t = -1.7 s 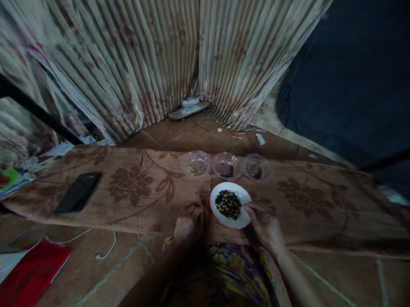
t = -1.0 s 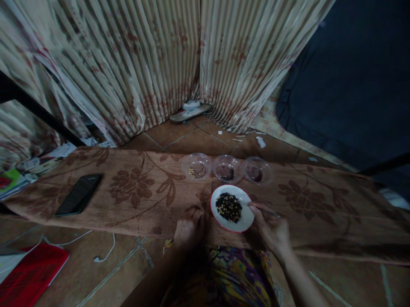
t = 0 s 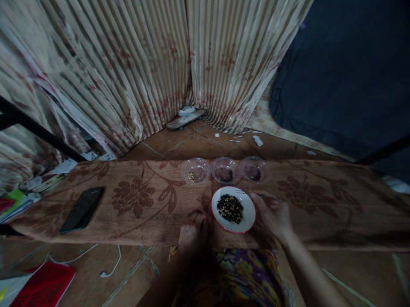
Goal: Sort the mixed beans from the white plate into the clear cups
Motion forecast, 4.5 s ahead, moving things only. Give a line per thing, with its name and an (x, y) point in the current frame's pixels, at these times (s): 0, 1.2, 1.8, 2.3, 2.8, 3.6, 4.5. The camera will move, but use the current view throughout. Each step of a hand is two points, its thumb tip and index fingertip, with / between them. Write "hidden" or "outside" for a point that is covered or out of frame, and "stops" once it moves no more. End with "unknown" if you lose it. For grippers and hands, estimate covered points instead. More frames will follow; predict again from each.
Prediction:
metal tweezers: (261, 196) (253, 210) (251, 209) (251, 209) (253, 209) (224, 176) (246, 213)
right hand: (253, 195)/(249, 195) (250, 210)/(247, 212) (249, 212)/(246, 211) (250, 212)/(246, 211) (251, 211)/(249, 210) (218, 174)/(215, 175) (240, 214)/(237, 215)

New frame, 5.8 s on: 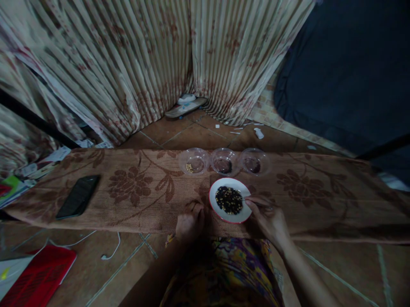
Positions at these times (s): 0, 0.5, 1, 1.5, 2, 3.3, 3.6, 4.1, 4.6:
metal tweezers: (252, 200) (251, 200) (250, 200) (250, 200) (249, 201) (266, 186) (255, 198) (249, 197) (249, 197)
right hand: (248, 201)/(244, 202) (246, 201)/(242, 202) (246, 201)/(243, 202) (247, 201)/(244, 202) (244, 202)/(241, 203) (256, 183)/(252, 183) (253, 198)/(249, 197) (246, 199)/(242, 199) (246, 199)/(242, 198)

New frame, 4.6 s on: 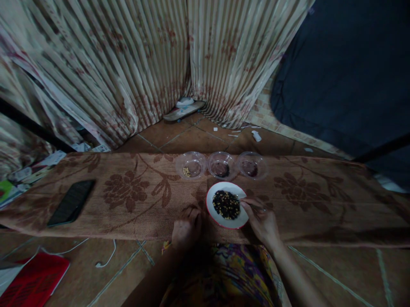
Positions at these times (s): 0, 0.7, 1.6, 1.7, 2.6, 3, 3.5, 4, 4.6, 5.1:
metal tweezers: (246, 202) (247, 203) (254, 174) (262, 173) (245, 198) (243, 199) (242, 203) (240, 204) (248, 195) (254, 192)
right hand: (243, 204)/(239, 203) (243, 204)/(240, 203) (248, 171)/(245, 171) (252, 169)/(249, 167) (242, 198)/(237, 198) (240, 201)/(237, 200) (239, 204)/(235, 202) (237, 204)/(234, 201) (245, 195)/(242, 192) (246, 191)/(242, 189)

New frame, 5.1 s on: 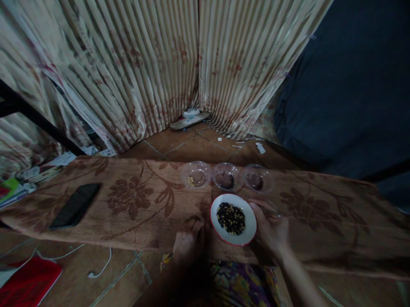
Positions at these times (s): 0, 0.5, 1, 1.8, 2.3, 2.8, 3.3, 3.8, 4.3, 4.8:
metal tweezers: (261, 207) (240, 231) (241, 235) (240, 218) (240, 218) (238, 220) (237, 218) (238, 219) (281, 201) (280, 200)
right hand: (253, 206)/(249, 203) (234, 230)/(230, 227) (235, 233)/(231, 231) (234, 217)/(230, 216) (233, 218)/(231, 217) (232, 218)/(229, 216) (231, 217)/(227, 216) (232, 217)/(228, 216) (268, 196)/(263, 197) (271, 199)/(267, 200)

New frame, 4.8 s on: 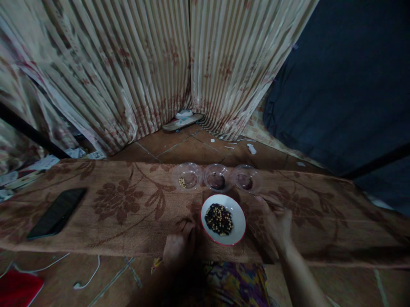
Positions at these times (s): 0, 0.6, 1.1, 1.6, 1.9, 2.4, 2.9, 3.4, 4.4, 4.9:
metal tweezers: (266, 200) (234, 214) (233, 217) (233, 218) (233, 217) (233, 218) (233, 218) (263, 208) (244, 218) (245, 223)
right hand: (258, 199)/(255, 200) (229, 212)/(223, 212) (227, 215)/(222, 214) (227, 216)/(223, 215) (226, 216)/(223, 214) (227, 216)/(224, 215) (228, 216)/(224, 215) (253, 203)/(249, 202) (241, 219)/(237, 219) (242, 223)/(239, 222)

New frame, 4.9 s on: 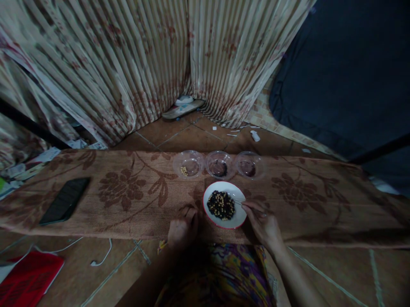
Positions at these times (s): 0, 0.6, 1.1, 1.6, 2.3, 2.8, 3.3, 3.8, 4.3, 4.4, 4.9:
metal tweezers: (247, 207) (248, 206) (277, 177) (247, 204) (243, 204) (243, 204) (242, 203) (242, 203) (242, 203) (242, 203) (247, 202)
right hand: (244, 207)/(241, 206) (245, 207)/(242, 206) (270, 171)/(266, 172) (241, 205)/(238, 204) (239, 204)/(235, 203) (239, 204)/(236, 203) (238, 205)/(234, 203) (239, 204)/(235, 203) (237, 205)/(234, 203) (238, 204)/(234, 203) (244, 204)/(240, 202)

